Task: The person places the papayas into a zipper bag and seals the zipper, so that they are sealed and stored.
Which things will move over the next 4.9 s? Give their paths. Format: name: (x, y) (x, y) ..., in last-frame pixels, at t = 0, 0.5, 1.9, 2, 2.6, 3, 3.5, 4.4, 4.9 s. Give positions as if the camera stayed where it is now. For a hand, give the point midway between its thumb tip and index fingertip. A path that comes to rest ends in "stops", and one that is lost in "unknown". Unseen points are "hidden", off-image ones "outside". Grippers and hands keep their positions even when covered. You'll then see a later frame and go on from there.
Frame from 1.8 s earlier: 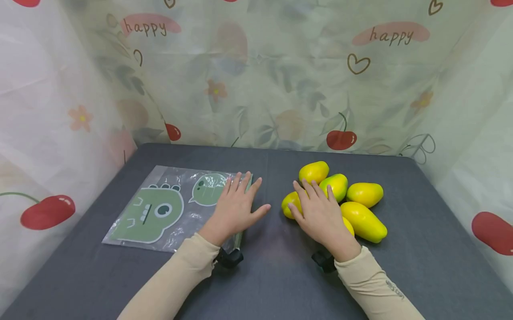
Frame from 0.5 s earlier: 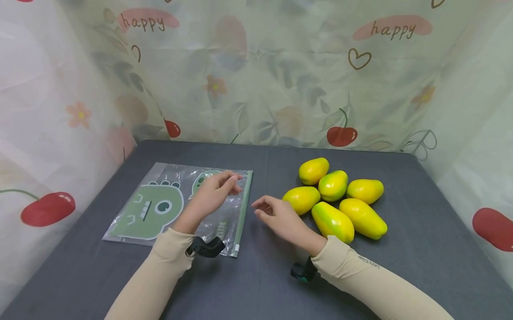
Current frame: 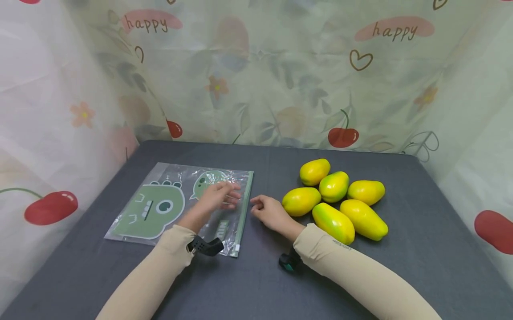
clear zipper bag with green dinosaur print: (185, 206) (185, 206) (185, 206) (184, 206) (181, 199) (181, 195) (182, 196) (184, 201) (184, 200)
left hand: (238, 186) (241, 196) (238, 201) (237, 199) (217, 169) (213, 163) (217, 166) (225, 177) (226, 177)
right hand: (252, 204) (246, 203) (244, 203) (244, 204) (243, 204) (243, 204) (243, 204) (245, 202) (264, 193)

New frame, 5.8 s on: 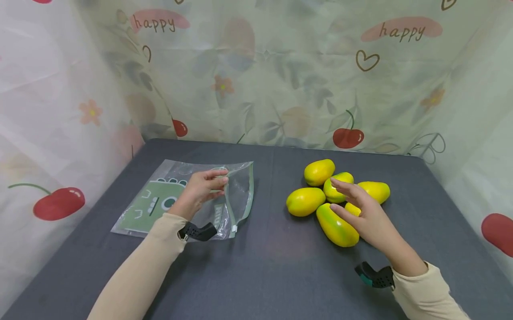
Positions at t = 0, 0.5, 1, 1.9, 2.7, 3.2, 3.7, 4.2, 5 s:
clear zipper bag with green dinosaur print: (189, 198) (194, 197) (199, 197) (198, 198) (200, 198) (200, 198) (202, 198) stops
yellow papaya with green streak: (337, 225) (337, 225) (338, 225) (338, 224) (333, 197) (294, 198) (268, 207) (265, 210) (262, 210)
left hand: (229, 174) (232, 172) (234, 172) (236, 174) (237, 173) (238, 174) (241, 175) stops
right hand: (328, 192) (333, 207) (333, 214) (332, 220) (329, 196) (292, 198) (268, 207) (266, 207) (264, 203)

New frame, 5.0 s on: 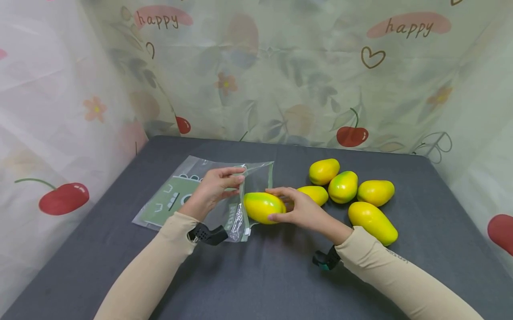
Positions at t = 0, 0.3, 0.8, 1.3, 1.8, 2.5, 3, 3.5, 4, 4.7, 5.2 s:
yellow papaya with green streak: (265, 208) (263, 207) (256, 209) (250, 210) (243, 210) (237, 209) (241, 206) stops
yellow papaya: (311, 197) (311, 197) (311, 197) (311, 197) (311, 197) (311, 197) (311, 197) (311, 197) (311, 197) (306, 202) (299, 211)
right hand: (266, 202) (267, 200) (262, 202) (261, 202) (258, 206) (255, 213) (261, 202) (287, 175) (299, 177) (298, 194) (297, 206)

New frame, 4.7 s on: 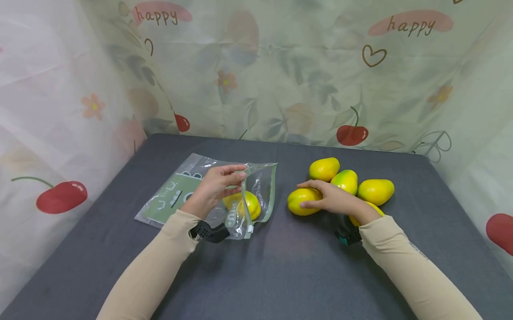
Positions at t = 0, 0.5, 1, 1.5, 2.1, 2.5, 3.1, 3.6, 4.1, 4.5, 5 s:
yellow papaya: (307, 201) (300, 211) (299, 217) (302, 219) (304, 207) (298, 201) (285, 211) (277, 214) (273, 213) (267, 210) (260, 209)
right hand: (298, 193) (297, 205) (298, 211) (300, 214) (302, 204) (297, 198) (284, 207) (276, 211) (272, 210) (269, 207) (263, 206)

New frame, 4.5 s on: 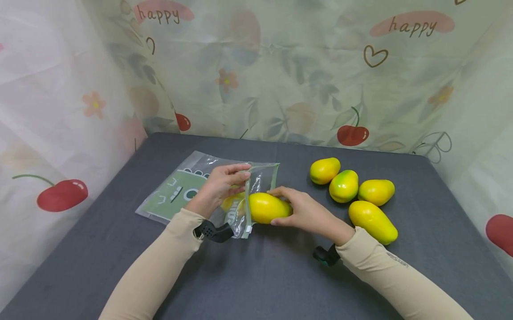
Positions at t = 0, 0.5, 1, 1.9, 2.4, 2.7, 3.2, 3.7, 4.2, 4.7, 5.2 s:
yellow papaya: (268, 209) (261, 208) (256, 208) (248, 209) (241, 209) (239, 209) (234, 211) stops
right hand: (269, 206) (263, 206) (259, 204) (255, 206) (256, 205) (255, 205) (253, 207) (252, 212) (254, 216) (255, 216) (258, 216)

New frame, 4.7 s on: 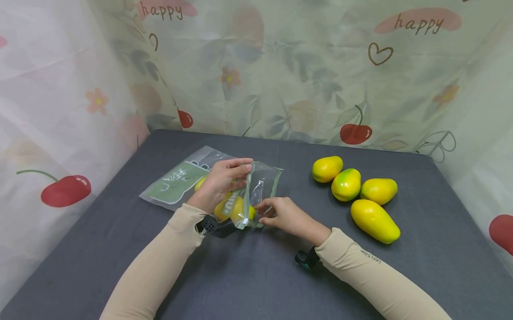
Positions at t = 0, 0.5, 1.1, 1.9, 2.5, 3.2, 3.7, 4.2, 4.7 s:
right hand: (257, 214) (260, 213) (289, 201) (352, 181) (361, 201) (364, 209) (363, 212) (361, 214) (359, 214)

